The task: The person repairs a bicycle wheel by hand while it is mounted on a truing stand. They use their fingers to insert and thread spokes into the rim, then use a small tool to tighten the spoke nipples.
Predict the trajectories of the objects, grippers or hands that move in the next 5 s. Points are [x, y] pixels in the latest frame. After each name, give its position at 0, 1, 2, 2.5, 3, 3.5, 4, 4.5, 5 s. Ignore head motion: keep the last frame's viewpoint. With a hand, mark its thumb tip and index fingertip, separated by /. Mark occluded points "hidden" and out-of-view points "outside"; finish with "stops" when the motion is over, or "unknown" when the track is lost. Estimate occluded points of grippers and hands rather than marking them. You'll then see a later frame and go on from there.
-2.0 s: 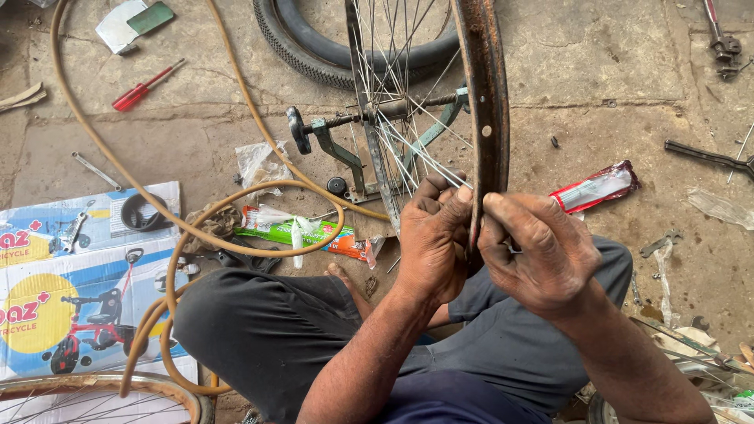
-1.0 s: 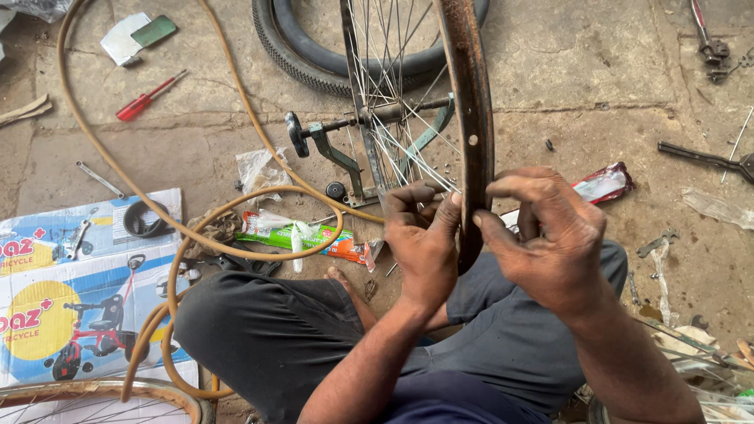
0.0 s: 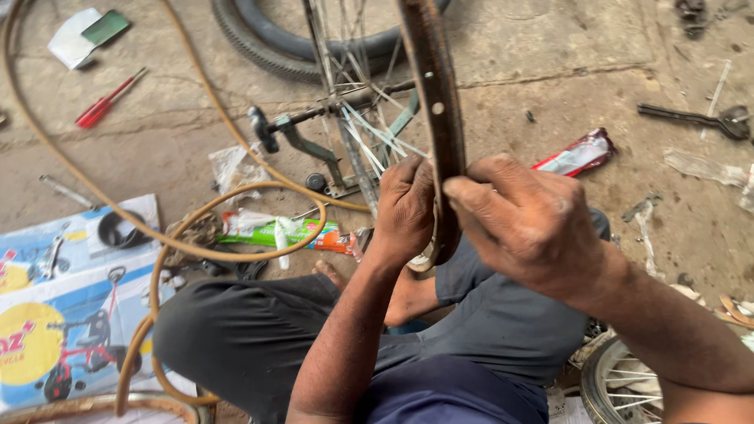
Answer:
rusty spoked bicycle wheel: [391, 106] [394, 95] [394, 104] [387, 98] [387, 101] [384, 96] stops
left hand: [438, 158]/[446, 174] [433, 197]/[448, 188] [447, 204]/[461, 198] [433, 193]/[401, 183] [428, 162]/[422, 146] [409, 162]/[439, 158] [417, 163]/[440, 167] [431, 165]/[454, 167] [439, 165]/[462, 165]
right hand: [452, 198]/[453, 180] [458, 215]/[460, 202] [465, 225]/[470, 209] [525, 154]/[518, 154] [461, 198]/[452, 197] [512, 214]/[503, 195] [447, 186]/[447, 174] [453, 187]/[454, 173] [455, 196]/[458, 181]

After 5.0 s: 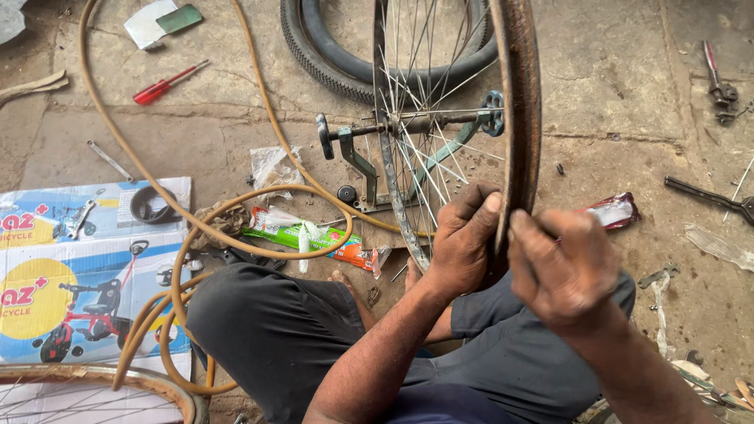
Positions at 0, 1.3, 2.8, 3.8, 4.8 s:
rusty spoked bicycle wheel: [457, 124] [462, 136] [463, 133] [456, 135] [409, 168]
left hand: [495, 197]/[513, 200] [507, 197]/[527, 209] [506, 207]/[523, 218] [494, 256]/[490, 233] [284, 383]/[264, 381]
right hand: [510, 227]/[517, 214] [514, 239]/[519, 222] [521, 246]/[520, 233] [492, 128]/[503, 111] unknown

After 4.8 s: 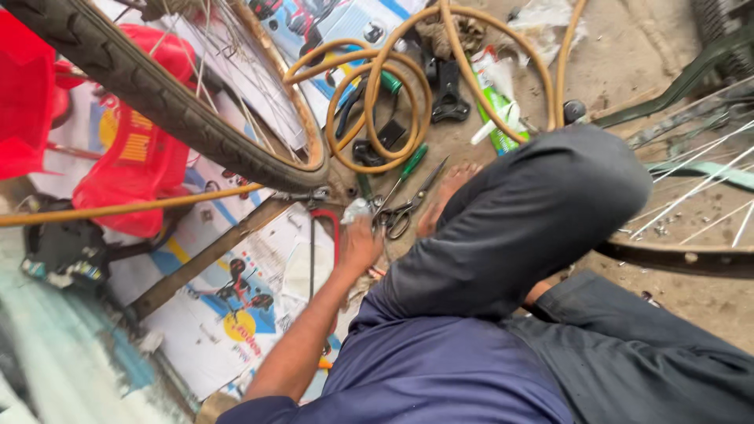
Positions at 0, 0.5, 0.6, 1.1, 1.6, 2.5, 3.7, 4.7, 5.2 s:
rusty spoked bicycle wheel: outside [699, 186] [673, 205] [568, 273] [579, 258] [726, 251] outside outside outside
left hand: [381, 233]/[370, 217] [366, 187]/[350, 186] [358, 182]/[344, 184] [506, 184]/[510, 155] [543, 268]/[564, 266] [591, 285]/[620, 298] outside outside outside

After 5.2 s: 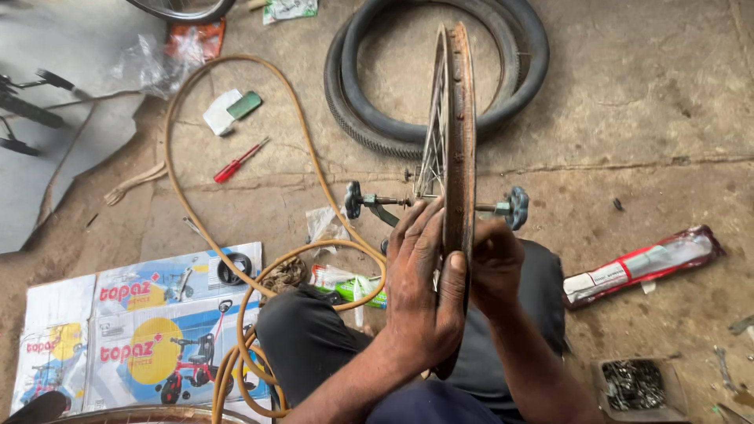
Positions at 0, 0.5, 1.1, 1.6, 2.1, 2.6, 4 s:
rusty spoked bicycle wheel: [451, 194] [443, 200] [441, 204] [440, 212] [446, 210] [443, 206] [442, 205]
left hand: [457, 257]/[444, 210] [449, 261]/[438, 214] [443, 258]/[432, 213] [446, 262]/[437, 216] [453, 264]/[443, 217] [448, 262]/[437, 215] [442, 250]/[435, 208]
right hand: [469, 257]/[471, 244] [458, 284]/[456, 267] [444, 266]/[457, 244] [452, 269]/[462, 242] [459, 272]/[459, 258] [454, 278]/[454, 271] [447, 250]/[452, 242]

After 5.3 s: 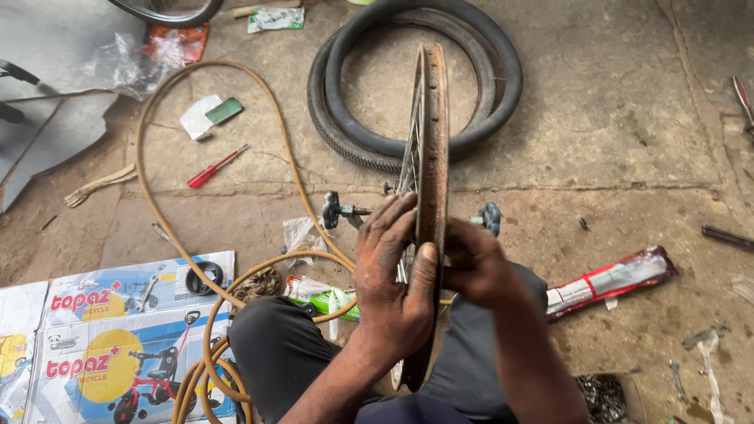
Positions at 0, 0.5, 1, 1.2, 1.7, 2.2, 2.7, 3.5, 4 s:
left hand: [429, 246]/[419, 207] [427, 250]/[420, 211] [430, 251]/[422, 214] [433, 253]/[427, 216] [434, 272]/[425, 246] [435, 238]/[426, 199] [437, 236]/[431, 197] [433, 228]/[425, 191] [434, 233]/[428, 198]
right hand: [434, 277]/[428, 235] [404, 257]/[408, 249] [431, 270]/[413, 243] [414, 242]/[431, 242] [434, 194]/[433, 177] [438, 245]/[434, 231] [409, 233]/[412, 223] [441, 247]/[430, 219] [439, 253]/[424, 216]

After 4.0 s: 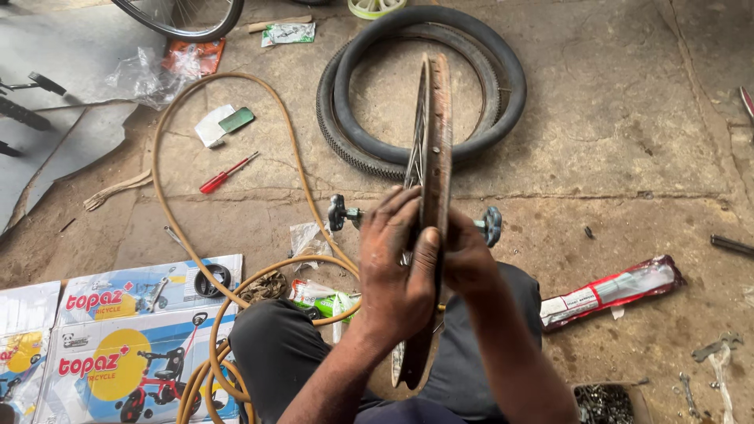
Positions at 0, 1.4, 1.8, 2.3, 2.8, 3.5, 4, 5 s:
left hand: [429, 231]/[424, 196] [420, 214]/[423, 186] [434, 213]/[426, 185] [436, 245]/[424, 199] [437, 249]/[425, 202] [434, 250]/[422, 208] [436, 258]/[424, 212] [434, 260]/[422, 216]
right hand: [436, 252]/[422, 216] [422, 222]/[430, 208] [445, 252]/[437, 230] [443, 253]/[416, 222] [418, 231]/[418, 217] [441, 247]/[429, 210] [448, 260]/[443, 247] [446, 253]/[447, 233]

